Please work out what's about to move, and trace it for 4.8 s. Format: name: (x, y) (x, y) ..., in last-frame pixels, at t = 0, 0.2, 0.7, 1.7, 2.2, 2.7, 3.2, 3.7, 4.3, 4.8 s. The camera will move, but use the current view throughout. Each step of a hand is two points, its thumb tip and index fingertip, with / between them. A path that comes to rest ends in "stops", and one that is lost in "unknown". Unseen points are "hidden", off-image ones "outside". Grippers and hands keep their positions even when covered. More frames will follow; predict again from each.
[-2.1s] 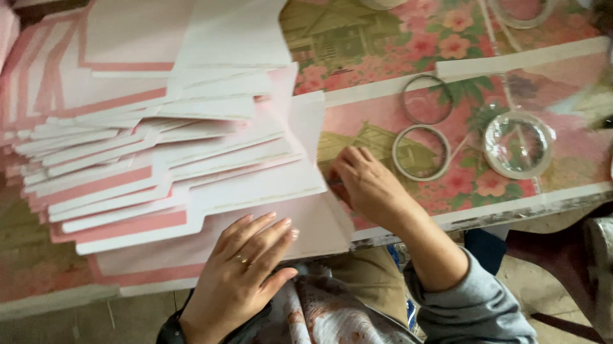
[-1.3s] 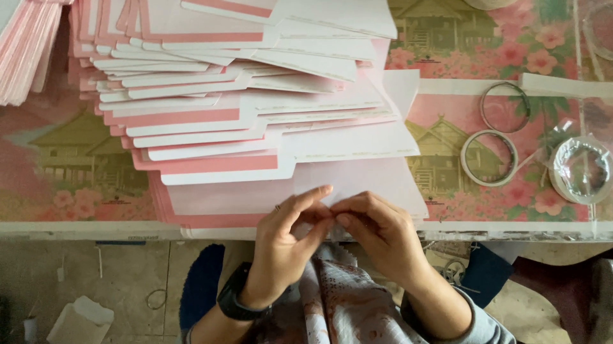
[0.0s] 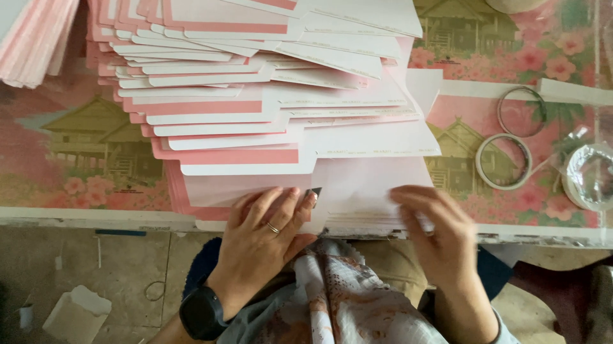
small metal cutter blade: (313, 194) (304, 198) (342, 209) (414, 171) (398, 137) (337, 203) (408, 296) (340, 220) (327, 197) (338, 222)
thin white tape roll: (504, 162) (504, 162) (504, 162) (504, 162) (504, 162) (511, 174) (438, 291) (470, 293) (456, 253) (450, 250)
pink and white envelope blank: (302, 186) (307, 190) (321, 191) (302, 175) stops
left hand: (317, 233)/(315, 198) (309, 242)/(300, 198) (323, 224)/(343, 213) (397, 193)/(419, 174) (368, 161)/(399, 146) (330, 231)/(334, 206) (398, 298)/(416, 301) (327, 251)/(329, 218) (319, 232)/(319, 204) (314, 244)/(337, 228)
right hand: (403, 206)/(392, 200) (442, 203)/(439, 192) (465, 203)/(462, 211) (333, 263)/(324, 236) (387, 247)/(373, 237) (533, 201)/(525, 199) (374, 293)/(358, 250) (407, 253)/(395, 244) (400, 239)/(394, 245) (387, 226)/(381, 228)

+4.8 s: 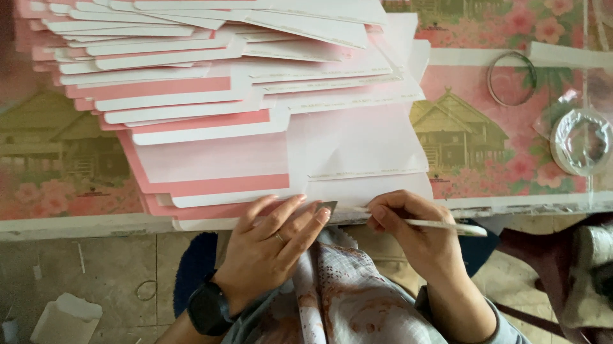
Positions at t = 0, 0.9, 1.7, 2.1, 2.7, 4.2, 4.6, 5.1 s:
small metal cutter blade: (328, 207) (461, 199) (395, 179) (307, 216) (358, 195) (316, 201) (318, 197) (404, 181)
thin white tape roll: (446, 227) (494, 246) (456, 291) (407, 245) (480, 238) (416, 232) (487, 229) (499, 239)
pink and white envelope blank: (285, 153) (285, 153) (246, 124) (245, 125) (245, 125) hidden hidden hidden
pink and white envelope blank: (292, 199) (306, 203) (258, 160) (252, 139) stops
pink and white envelope blank: hidden hidden (282, 195) (282, 195) (286, 196) (281, 147) stops
left hand: (302, 234)/(326, 215) (424, 231)/(460, 208) (376, 233)/(399, 179) (291, 243)/(305, 220) (335, 235)/(358, 209) (300, 231)/(317, 208) (314, 222)/(319, 202) (365, 199)/(409, 189)
right hand: (379, 207)/(374, 209) (441, 199)/(429, 200) (394, 253)/(393, 242) (359, 206)/(352, 189) (429, 195)/(437, 195) (359, 200)/(352, 182) (431, 191)/(438, 188) (449, 191)/(462, 201)

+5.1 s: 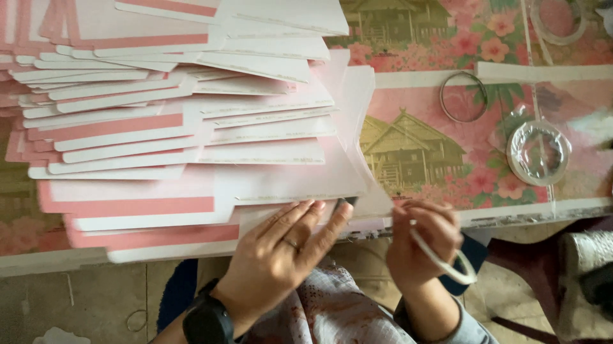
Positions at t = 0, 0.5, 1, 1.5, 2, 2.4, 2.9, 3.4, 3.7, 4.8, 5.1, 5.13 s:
small metal cutter blade: (347, 202) (346, 192) (245, 172) (257, 143) (226, 193) (246, 186) (361, 172) (340, 204) (243, 193) (269, 223) (384, 206) (394, 204)
thin white tape roll: (443, 254) (432, 257) (411, 195) (354, 231) (339, 218) (412, 212) (420, 218) (425, 255) (430, 253) (444, 241) (440, 239) (443, 237)
pink and white envelope blank: (239, 220) (219, 194) (211, 182) (207, 161) (211, 151) stops
pink and white envelope blank: hidden (232, 219) (232, 219) (208, 205) (184, 184) (216, 180) (221, 189) (224, 188) (226, 182) stops
pink and white envelope blank: hidden hidden hidden hidden hidden hidden (233, 222) (233, 222) (233, 222) (256, 210) stops
left hand: (314, 220)/(347, 210) (360, 241)/(343, 195) (233, 200)/(239, 176) (208, 177)/(254, 145) (210, 229)/(220, 200) (237, 224)/(239, 192) (341, 221)/(359, 179) (329, 238)/(341, 205) (270, 250)/(236, 195) (275, 239)/(268, 224) (363, 246)/(382, 216) (370, 247)/(389, 216)
right hand: (400, 208)/(412, 217) (386, 214)/(388, 205) (346, 190)/(339, 176) (298, 225)/(295, 193) (286, 188)/(271, 178) (366, 175)/(362, 167) (374, 186)/(368, 190) (366, 233)/(375, 212) (372, 226)/(381, 204) (392, 205)/(396, 201) (395, 211)/(394, 207) (396, 210)/(394, 208)

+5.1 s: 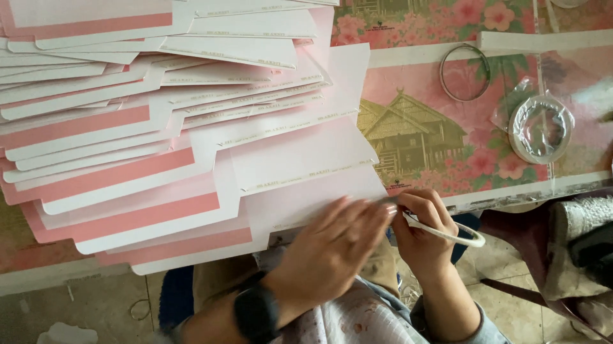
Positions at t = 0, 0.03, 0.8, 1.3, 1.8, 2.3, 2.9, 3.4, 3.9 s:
small metal cutter blade: (388, 202) (399, 199) (342, 185) (261, 235) (273, 228) (349, 186) (350, 188) (269, 231) (342, 220)
thin white tape roll: (446, 230) (449, 228) (420, 262) (365, 254) (432, 234) (449, 249) (419, 288) (380, 253) (434, 233)
pink and white envelope blank: (251, 220) (251, 220) (199, 189) (191, 191) (191, 191) hidden hidden hidden hidden
pink and white envelope blank: hidden hidden (243, 222) (243, 222) (237, 222) (233, 230) (198, 186) (191, 187) (191, 187)
left hand: (367, 243)/(387, 214) (374, 243)/(395, 214) (356, 235)/(345, 189) (248, 261)/(256, 243) (266, 247)/(270, 234) (304, 217)/(346, 198) (347, 241)/(353, 191) (256, 261)/(270, 238) (323, 253)/(340, 233)
right hand: (398, 202)/(397, 198) (399, 202)/(397, 200) (368, 225)/(374, 224) (313, 225)/(303, 210) (390, 198)/(396, 196) (411, 201)/(416, 206) (361, 274)/(355, 265) (327, 226)/(321, 210) (390, 200)/(394, 198)

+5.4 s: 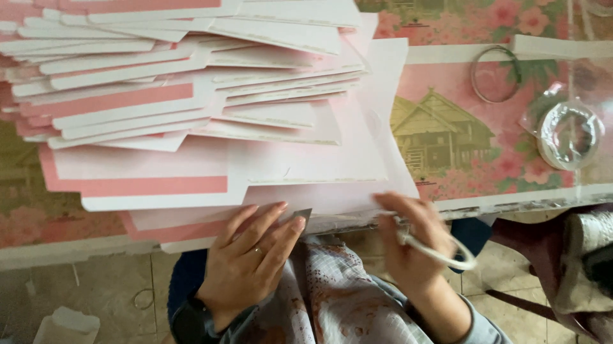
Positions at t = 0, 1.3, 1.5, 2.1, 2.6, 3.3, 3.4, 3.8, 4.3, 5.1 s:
small metal cutter blade: (303, 216) (385, 178) (286, 184) (294, 203) (396, 173) (381, 178) (347, 181) (296, 200) (381, 190) (374, 176)
thin white tape roll: (438, 248) (449, 269) (412, 233) (459, 226) (498, 241) (443, 271) (444, 252) (406, 233) (465, 223) (467, 237)
pink and white envelope blank: (268, 203) (239, 178) (231, 175) (231, 175) (231, 175) (231, 175) (231, 175) hidden hidden hidden
pink and white envelope blank: hidden (267, 207) (267, 207) (264, 206) (261, 210) (231, 175) (230, 173) (227, 174) (227, 174) hidden
pink and white envelope blank: hidden hidden hidden hidden hidden (267, 204) (267, 204) (267, 204) (270, 209) (247, 182)
left hand: (287, 247)/(302, 222) (388, 225)/(387, 181) (283, 222)/(288, 201) (287, 233)/(295, 211) (367, 197)/(398, 184) (380, 220)/(382, 179) (333, 216)/(347, 185) (282, 235)/(294, 207) (357, 235)/(382, 204) (389, 222)/(378, 180)
right hand: (385, 214)/(381, 200) (393, 238)/(398, 231) (359, 212)/(350, 193) (417, 186)/(419, 179) (465, 193)/(469, 193) (386, 236)/(384, 230) (387, 216)/(381, 206) (349, 200)/(346, 178) (410, 188)/(414, 187) (428, 200)/(421, 183)

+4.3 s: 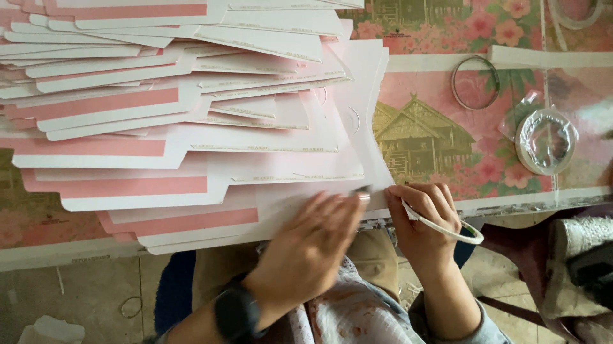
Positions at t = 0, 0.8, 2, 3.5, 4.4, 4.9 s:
small metal cutter blade: (362, 191) (355, 178) (348, 202) (306, 198) (264, 217) (280, 207)
thin white tape roll: (443, 224) (444, 236) (446, 228) outside (379, 242) (449, 231)
pink and white envelope blank: (254, 210) (230, 183) (223, 182) hidden hidden hidden
pink and white envelope blank: hidden (262, 212) (261, 215) (230, 182) stops
left hand: (339, 236)/(361, 204) (370, 222)/(358, 181) (323, 240)/(348, 215) (297, 220)/(307, 202) (261, 241)/(263, 229) (279, 235)/(281, 213)
right hand: (392, 190)/(395, 189) (407, 201)/(401, 184) (402, 195)/(404, 192) outside (328, 214)/(315, 206) (402, 194)/(408, 190)

